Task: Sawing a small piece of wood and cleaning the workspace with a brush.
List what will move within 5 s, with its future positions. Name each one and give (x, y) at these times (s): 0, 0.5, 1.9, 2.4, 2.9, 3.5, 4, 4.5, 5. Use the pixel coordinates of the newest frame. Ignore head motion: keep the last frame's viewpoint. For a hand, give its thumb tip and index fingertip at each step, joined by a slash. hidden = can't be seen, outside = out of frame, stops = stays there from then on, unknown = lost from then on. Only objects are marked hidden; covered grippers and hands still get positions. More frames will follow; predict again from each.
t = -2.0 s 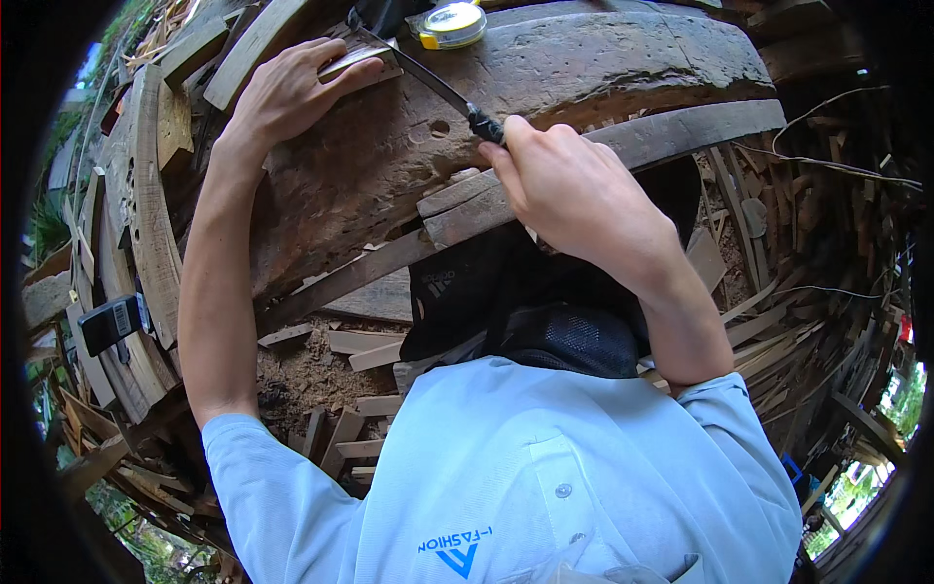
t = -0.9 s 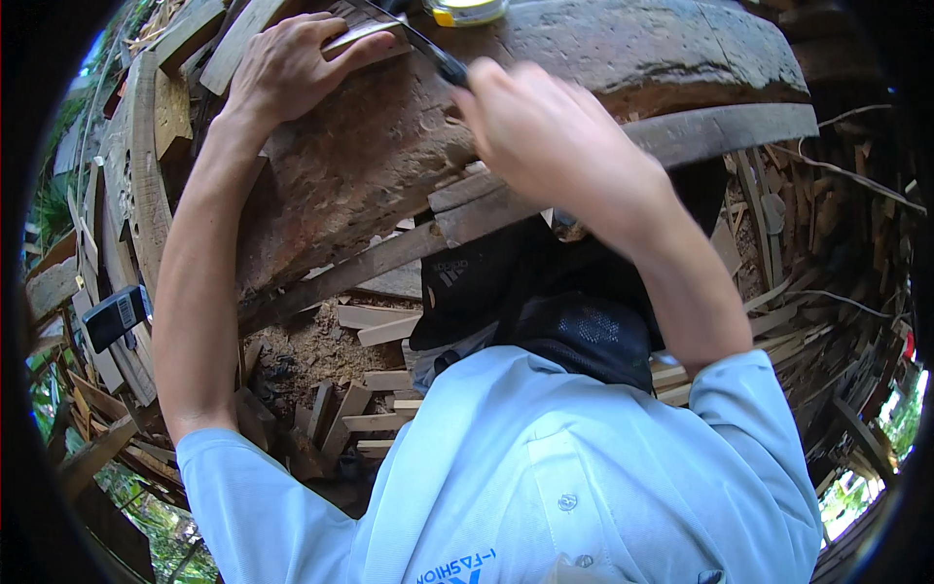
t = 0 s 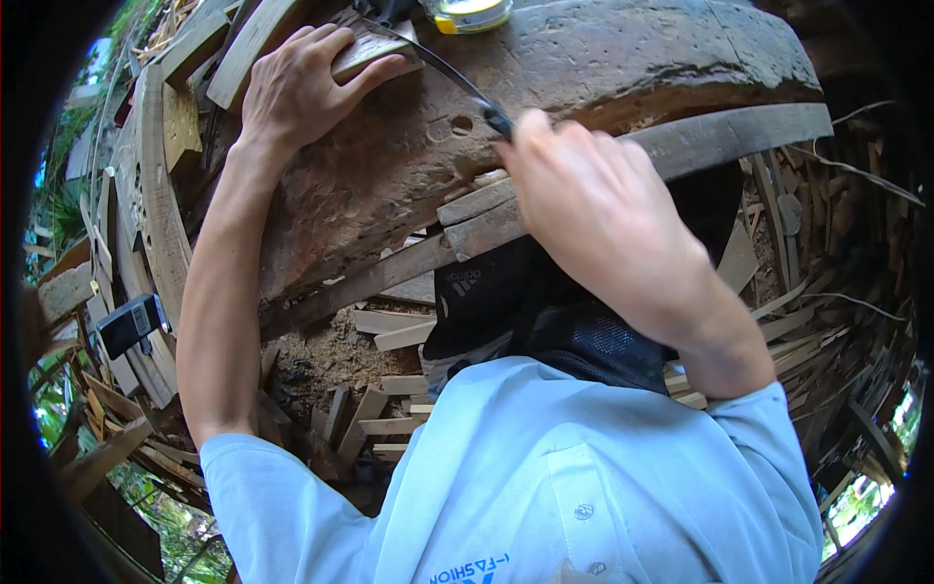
small pale wood block: (358, 54) (353, 53) (359, 52) (355, 85) (373, 77) (373, 69) (376, 64) (316, 26) (302, 17)
black-handled hand saw: (483, 105) (413, 52) (470, 87) (476, 101) (474, 103) (442, 77) (456, 70) (401, 33) (367, 17)
left hand: (389, 69)/(338, 56) (387, 64)/(340, 52) (389, 68)/(334, 52) (387, 114)/(326, 71) (414, 98)/(355, 54) (406, 85)/(357, 45) (406, 74)/(355, 45) (350, 35)/(294, 17) (325, 27)/(281, 17)
right hand: (505, 156)/(529, 155) (447, 119)/(476, 110) (503, 147)/(527, 144) (522, 148)/(544, 153) (512, 152)/(546, 157) (477, 137)/(508, 135) (513, 123)/(522, 125) (429, 70)/(469, 77) (422, 72)/(439, 73)

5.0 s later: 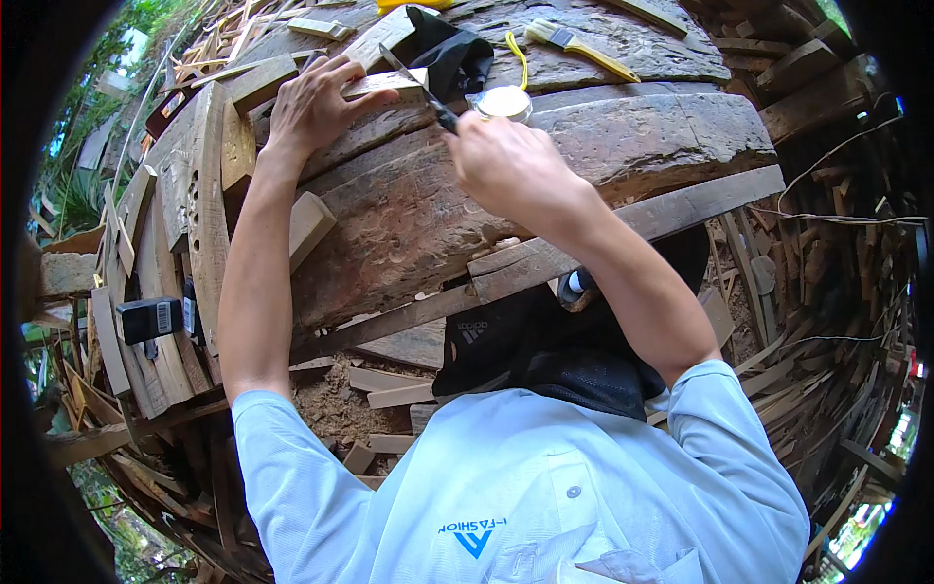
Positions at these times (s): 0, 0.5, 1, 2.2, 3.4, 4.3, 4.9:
small pale wood block: (372, 86) (403, 164) (434, 158) (428, 146) (421, 142) (413, 139) (415, 136)
black-handled hand saw: (433, 104) (497, 192) (522, 195) (526, 198) (509, 184) (495, 163) (501, 178)
left hand: (394, 101)/(351, 79) (430, 167)/(380, 159) (458, 171)/(422, 145) (458, 163)/(415, 120) (448, 161)/(404, 131) (438, 155)/(397, 122) (440, 152)/(395, 123)
right hand: (469, 156)/(478, 158) (521, 229)/(542, 236) (541, 229)/(561, 239) (532, 233)/(555, 245) (517, 227)/(542, 238) (499, 205)/(520, 224) (510, 218)/(527, 227)

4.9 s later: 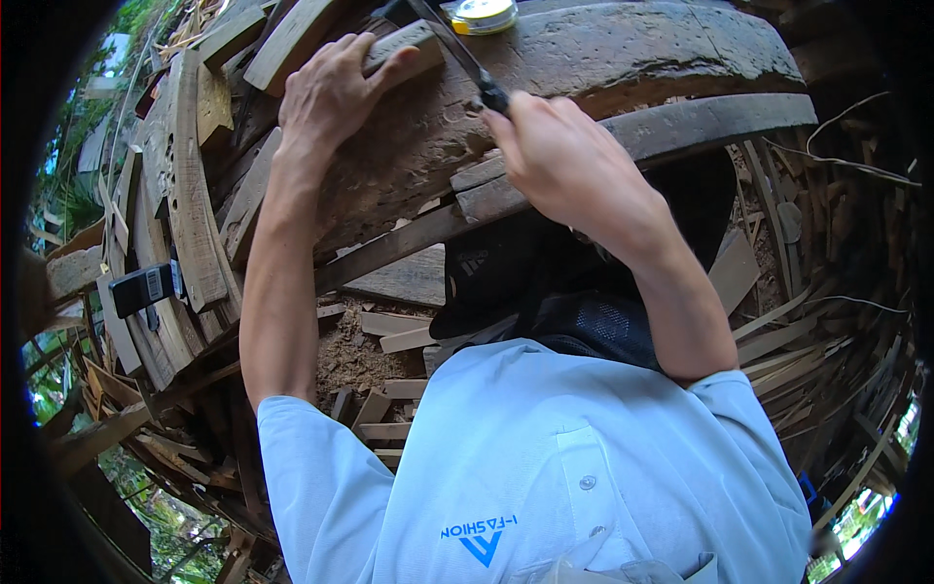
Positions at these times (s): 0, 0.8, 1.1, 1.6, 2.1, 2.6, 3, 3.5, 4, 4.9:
small pale wood block: (390, 54) (403, 64) (402, 58) (380, 64) (397, 114) (425, 143) (423, 159) (440, 168) (416, 110) (402, 88)
black-handled hand saw: (483, 82) (469, 60) (515, 103) (592, 200) (575, 161) (526, 76) (550, 61) (527, 58) (515, 82) (477, 107)
left hand: (416, 65)/(369, 46) (432, 79)/(386, 54) (425, 68)/(378, 43) (414, 69)/(363, 58) (425, 137)/(380, 103) (466, 157)/(403, 142) (460, 173)/(404, 162) (485, 188)/(416, 156) (466, 137)/(399, 100) (447, 110)/(388, 75)
right hand: (497, 123)/(520, 137) (476, 103)/(504, 117) (509, 129)/(530, 146) (613, 245)/(624, 250) (591, 205)/(601, 210) (487, 146)/(487, 112) (491, 149)/(493, 127) (486, 151)/(467, 116) (532, 137)/(526, 117) (521, 151)/(531, 149)

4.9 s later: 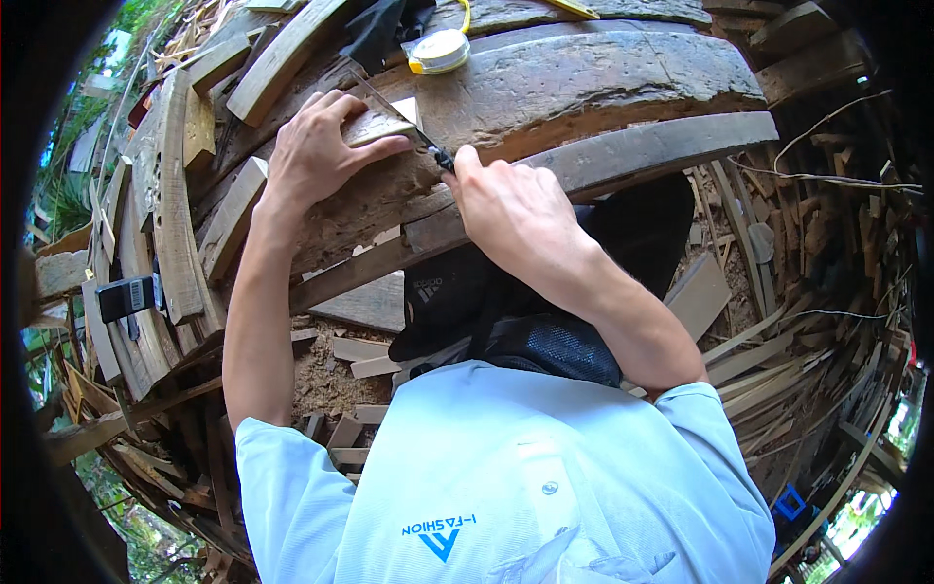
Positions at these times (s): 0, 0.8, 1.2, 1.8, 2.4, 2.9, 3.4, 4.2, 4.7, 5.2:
small pale wood block: (368, 126) (366, 111) (363, 109) (374, 107) (362, 110) (386, 109) (395, 108) (390, 108) (375, 109) (398, 118)
black-handled hand saw: (432, 146) (426, 141) (421, 141) (455, 179) (416, 146) (451, 145) (448, 123) (470, 156) (430, 130) (455, 148)
left hand: (406, 147)/(357, 113) (390, 130)/(355, 103) (389, 133)/(356, 97) (390, 133)/(355, 96) (387, 134)/(357, 107) (419, 126)/(378, 106) (423, 119)/(371, 112) (419, 112)/(374, 109) (402, 116)/(369, 102) (430, 136)/(389, 107)
right hand: (470, 187)/(481, 185) (439, 183)/(466, 178) (438, 199)/(465, 193) (473, 232)/(482, 214) (431, 191)/(459, 186) (460, 182)/(491, 190) (460, 164)/(486, 175) (477, 189)/(497, 201) (449, 179)/(474, 178) (463, 194)/(485, 199)

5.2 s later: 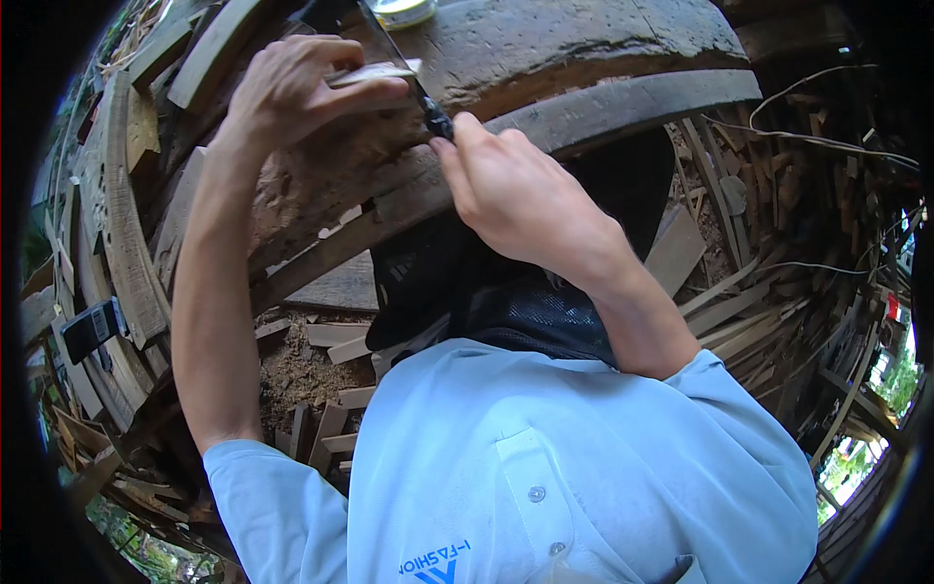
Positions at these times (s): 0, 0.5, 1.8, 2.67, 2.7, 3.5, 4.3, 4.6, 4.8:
small pale wood block: (358, 79) (343, 68) (296, 66) (294, 70) (295, 67) (234, 148) (335, 165) (368, 135) (345, 134)
black-handled hand saw: (428, 104) (406, 88) (494, 186) (511, 166) (515, 163) (511, 179) (480, 89) (508, 110) (477, 129)
left hand: (396, 94)/(346, 68) (369, 76)/(328, 67) (324, 57)/(293, 60) (295, 81)/(296, 60) (300, 79)/(292, 57) (176, 154)/(172, 131) (210, 189)/(239, 163) (237, 123)/(258, 102) (241, 75)/(246, 72)
right hand: (439, 154)/(464, 159) (430, 137)/(451, 146) (512, 225)/(527, 226) (511, 225)/(528, 210) (516, 225)/(531, 210) (513, 239)/(525, 227) (422, 203)/(466, 110) (451, 213)/(479, 143) (440, 217)/(462, 171)

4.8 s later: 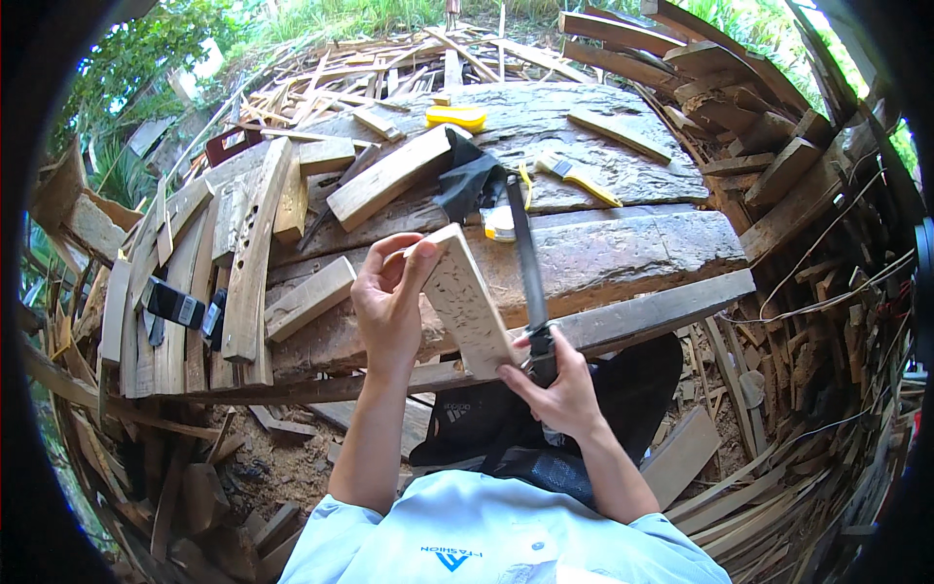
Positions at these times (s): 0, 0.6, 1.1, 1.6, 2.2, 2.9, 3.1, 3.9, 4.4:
small pale wood block: (464, 302) (475, 287) (465, 279) (464, 285) (467, 287) (465, 281) (461, 278) (467, 286) (450, 262)
black-handled hand saw: (537, 321) (579, 315) (549, 303) (535, 325) (534, 340) (511, 312) (534, 354) (511, 336) (495, 301)
left hand: (427, 243)/(416, 234) (519, 278)/(485, 235) (470, 301)/(467, 256) (483, 309)/(459, 266) (488, 314)/(460, 265) (487, 309)/(459, 262) (479, 299)/(454, 257) (476, 305)/(462, 258) (466, 280)/(443, 243)
right hand: (503, 372)/(522, 347) (559, 354)/(566, 344) (566, 331)/(571, 322) (545, 356)/(557, 347) (552, 375)/(558, 359) (532, 351)/(536, 339) (535, 367)/(546, 365) (527, 372)/(534, 369) (506, 339)/(519, 340)

